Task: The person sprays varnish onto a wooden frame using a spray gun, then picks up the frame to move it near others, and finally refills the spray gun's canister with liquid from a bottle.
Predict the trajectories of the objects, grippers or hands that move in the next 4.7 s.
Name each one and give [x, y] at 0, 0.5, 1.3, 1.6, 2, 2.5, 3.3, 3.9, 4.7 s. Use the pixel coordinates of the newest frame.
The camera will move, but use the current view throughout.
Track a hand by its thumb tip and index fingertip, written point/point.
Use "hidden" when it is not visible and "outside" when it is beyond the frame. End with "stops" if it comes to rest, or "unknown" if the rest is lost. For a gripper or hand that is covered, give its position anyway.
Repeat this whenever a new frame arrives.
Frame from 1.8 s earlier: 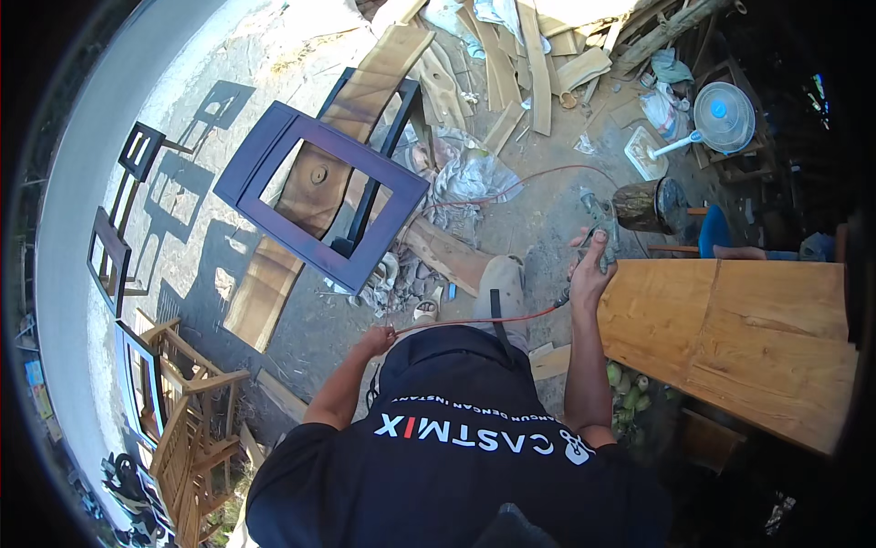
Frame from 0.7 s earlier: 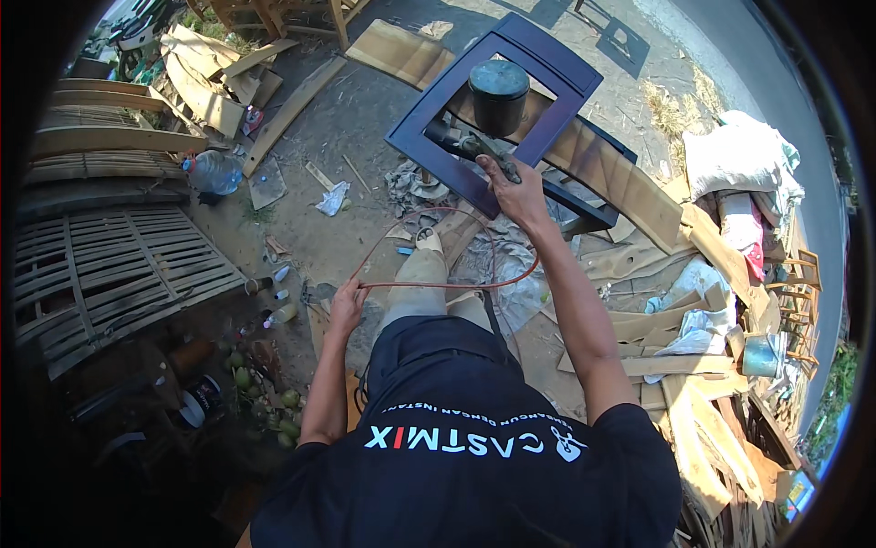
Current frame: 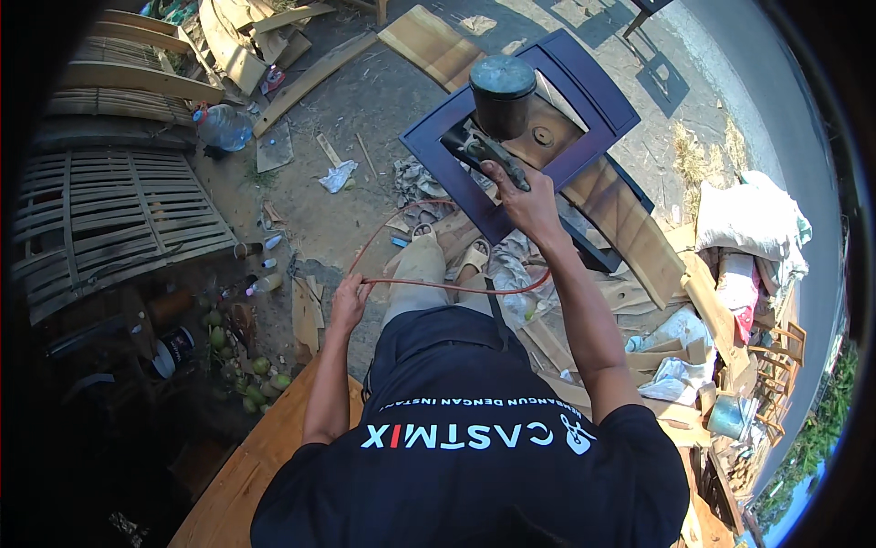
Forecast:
spray gun with black canister: [497, 126] [535, 108] [563, 83] [492, 138] [518, 146] [600, 98] [602, 160] [589, 102] [576, 42]
red air hose: [468, 289] [484, 283] [430, 237] [370, 255] [370, 252] [409, 200] [384, 177] [377, 150] [389, 135]
left hand: [369, 283]/[365, 280] [377, 293]/[374, 291] [338, 225]/[333, 221] [312, 197]/[311, 191] [318, 188]/[316, 182] [312, 188]/[308, 184] [311, 144]/[307, 142] [301, 128]/[300, 126] [303, 125]/[297, 127]
right hand: [484, 166]/[493, 166] [517, 137]/[527, 163] [536, 96]/[536, 129] [461, 159]/[464, 195] [484, 162]/[479, 189] [559, 91]/[554, 122] [563, 134]/[563, 160] [553, 85]/[550, 112] [540, 33]/[531, 64]

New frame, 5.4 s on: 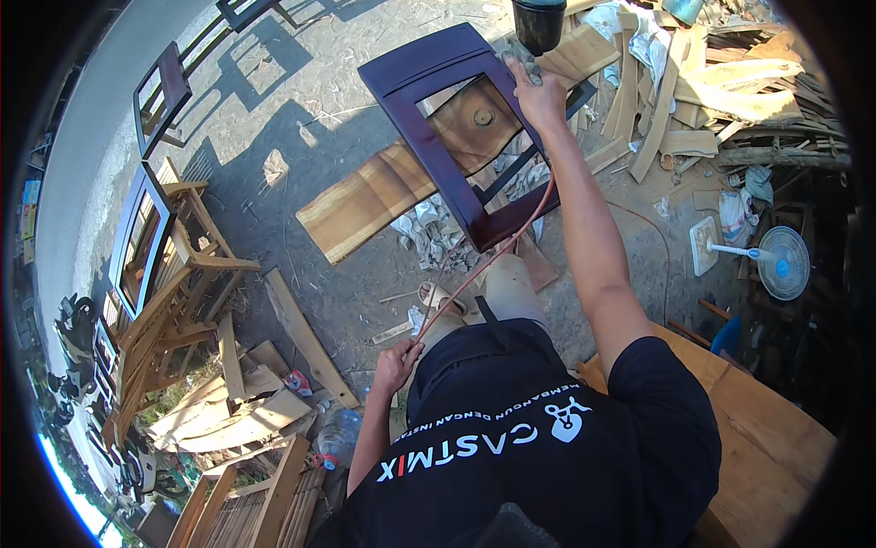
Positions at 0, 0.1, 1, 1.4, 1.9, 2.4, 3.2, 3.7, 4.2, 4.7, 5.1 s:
spray gun with black canister: [535, 44] [556, 74] [604, 165] [603, 131] [589, 215] [550, 241] [567, 276] [627, 263] [696, 221] [741, 158] [751, 114]
red air hose: [495, 255] [503, 278] [514, 333] [531, 309] [543, 356] [529, 367] [486, 383] [508, 369] [586, 302] [664, 239] [669, 204]
left hand: [421, 346]/[415, 348] [415, 349]/[408, 351] [412, 347]/[404, 346] [427, 350]/[418, 351] [454, 370]/[442, 370] [445, 384]/[436, 385] [401, 368]/[392, 366] [410, 353]/[401, 351] [478, 308]/[468, 307] [579, 250]/[568, 252] [590, 251]/[579, 259]
right hand: [510, 61]/[517, 72] [533, 93]/[540, 104] [584, 188]/[592, 194] [584, 150]/[585, 173] [580, 257]/[582, 247] [549, 289]/[548, 272] [546, 314]/[549, 302] [598, 288]/[595, 285] [683, 241]/[667, 235] [733, 172]/[722, 178] [745, 121]/[733, 120]

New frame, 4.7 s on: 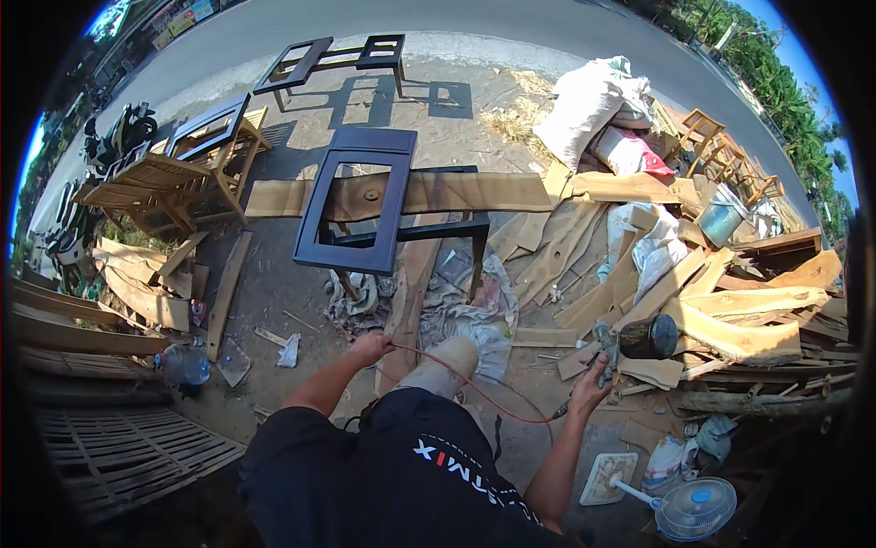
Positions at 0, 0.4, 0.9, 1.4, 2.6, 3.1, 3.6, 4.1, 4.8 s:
spray gun with black canister: [628, 344] [683, 303] [536, 163] [377, 172] [309, 206] [334, 143] [367, 116] [406, 123] [335, 175]
red air hose: [472, 386] [510, 365] [494, 282] [478, 268] [447, 285] [447, 254] [458, 235] [479, 250] [457, 259]
left hand: [395, 349]/[387, 346] [417, 369]/[407, 371] [432, 337]/[425, 345] [478, 361]/[483, 373] [474, 379]/[482, 390] [471, 365]/[478, 377] [464, 349]/[469, 361] [454, 350]/[455, 362] [476, 367]/[482, 378]
right hand: [604, 354]/[589, 361] [665, 307]/[657, 309] [540, 187]/[530, 196] [399, 192]/[398, 198] [326, 223]/[339, 226] [338, 162]/[354, 166] [370, 133]/[384, 140] [413, 142]/[430, 150] [350, 189]/[366, 196]

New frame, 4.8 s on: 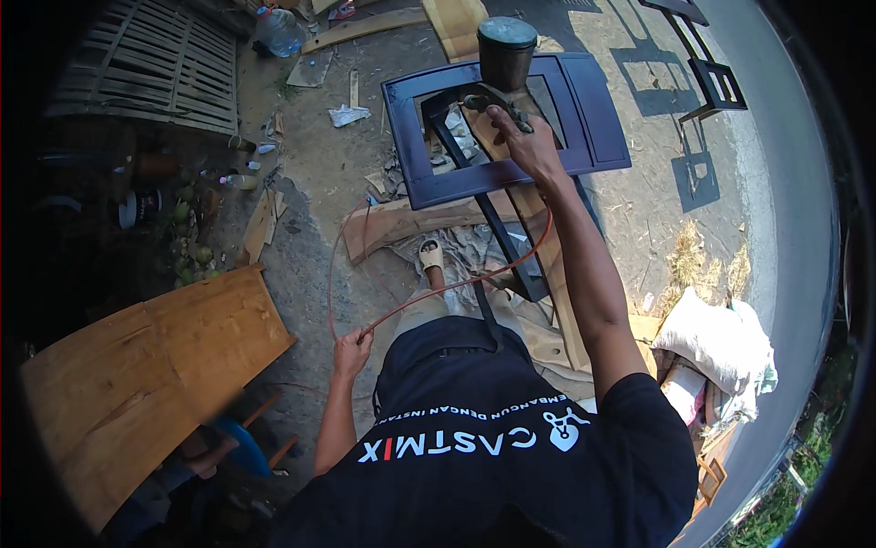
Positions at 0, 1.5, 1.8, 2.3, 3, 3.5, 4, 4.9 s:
spray gun with black canister: [502, 79] [459, 129] [479, 204] [573, 217] [634, 211] [494, 217] [591, 192] [643, 229]
red air hose: [468, 281] [482, 309] [487, 339] [485, 352] [484, 344] [428, 348] [448, 338] [480, 335]
left hand: [371, 331]/[363, 340] [389, 351]/[382, 361] [396, 362]/[388, 370] [385, 356]/[375, 363] [371, 330]/[362, 334] [348, 333]/[340, 337] [344, 329]/[335, 332] [358, 321]/[345, 327]
right hand: [489, 109]/[500, 132] [465, 169]/[475, 171] [486, 254]/[491, 244] [549, 255]/[548, 249] [603, 229]/[596, 249] [468, 262]/[483, 249] [558, 210]/[560, 217] [615, 240]/[598, 249]

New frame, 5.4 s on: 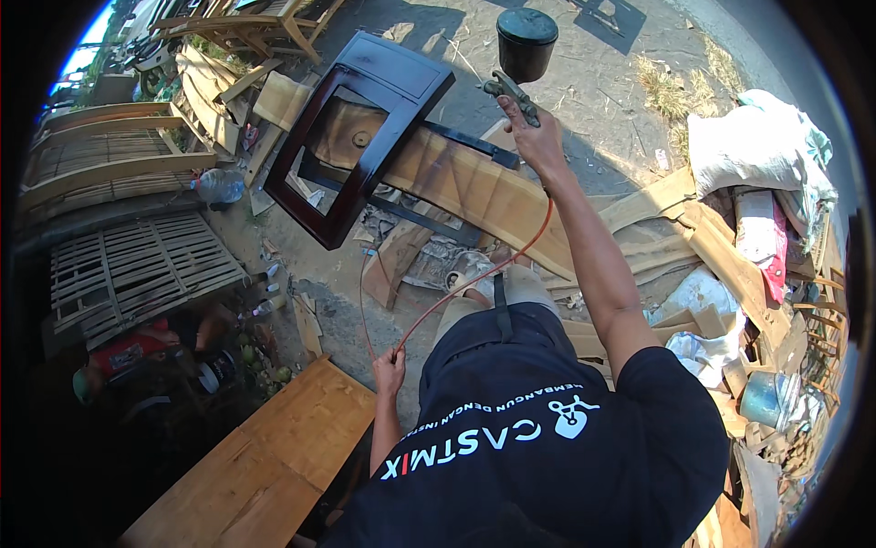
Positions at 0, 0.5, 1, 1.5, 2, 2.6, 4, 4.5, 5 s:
spray gun with black canister: [520, 68] [502, 49] outside [445, 14] [430, 19] [387, 23] [378, 3] [496, 52] [471, 109]
red air hose: [486, 273] [507, 270] [480, 219] [511, 237] [509, 237] [482, 235] [457, 217] [507, 269] [500, 291]
left hand: [402, 348]/[396, 359] [418, 349]/[413, 359] [440, 337]/[437, 349] [440, 335]/[436, 346] [439, 325]/[435, 332] [433, 335]/[431, 342] [420, 332]/[417, 342] [423, 326]/[417, 335] [420, 345]/[414, 356]
right hand: [500, 99]/[508, 118] [489, 79]/[501, 94] [380, 22]/[410, 30] [443, 42]/[470, 59] [431, 51]/[464, 66] [385, 50]/[404, 56] [369, 30]/[400, 31] [487, 91]/[515, 108] [472, 149]/[482, 148]

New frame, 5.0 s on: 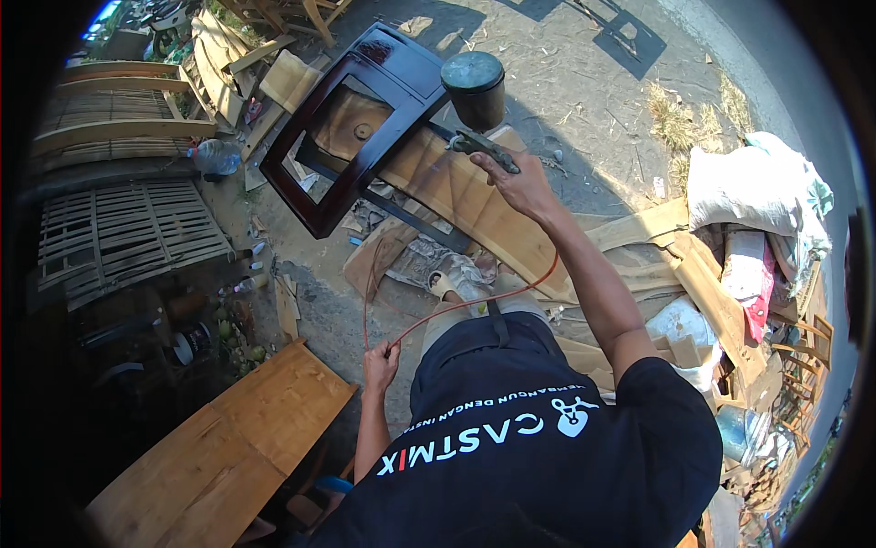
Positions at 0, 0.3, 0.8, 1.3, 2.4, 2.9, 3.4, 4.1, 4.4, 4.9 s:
spray gun with black canister: [478, 118] [538, 73] [551, 89] [475, 155] [382, 223] [358, 201] [247, 159] [245, 227] [275, 291] [275, 287]
red air hose: [482, 300] [498, 280] [492, 286] [439, 325] [366, 361] [290, 291] [269, 240] [203, 261] [221, 271] [222, 259]
left hand: [397, 343]/[390, 353] [403, 350]/[396, 361] [396, 353]/[389, 363] [364, 363]/[361, 372] [320, 376]/[320, 382] [262, 285]/[258, 279] [259, 216]/[259, 208] [218, 170]/[222, 165] [229, 156]/[235, 150] [228, 156]/[235, 152]
right hand: [474, 159]/[483, 158] [518, 101]/[525, 122] [528, 114]/[532, 137] [457, 188]/[464, 190] [361, 260]/[391, 254] [341, 222]/[356, 214] [235, 196]/[251, 193] [226, 225]/[235, 226] [260, 271]/[269, 268] [259, 264]/[270, 263]

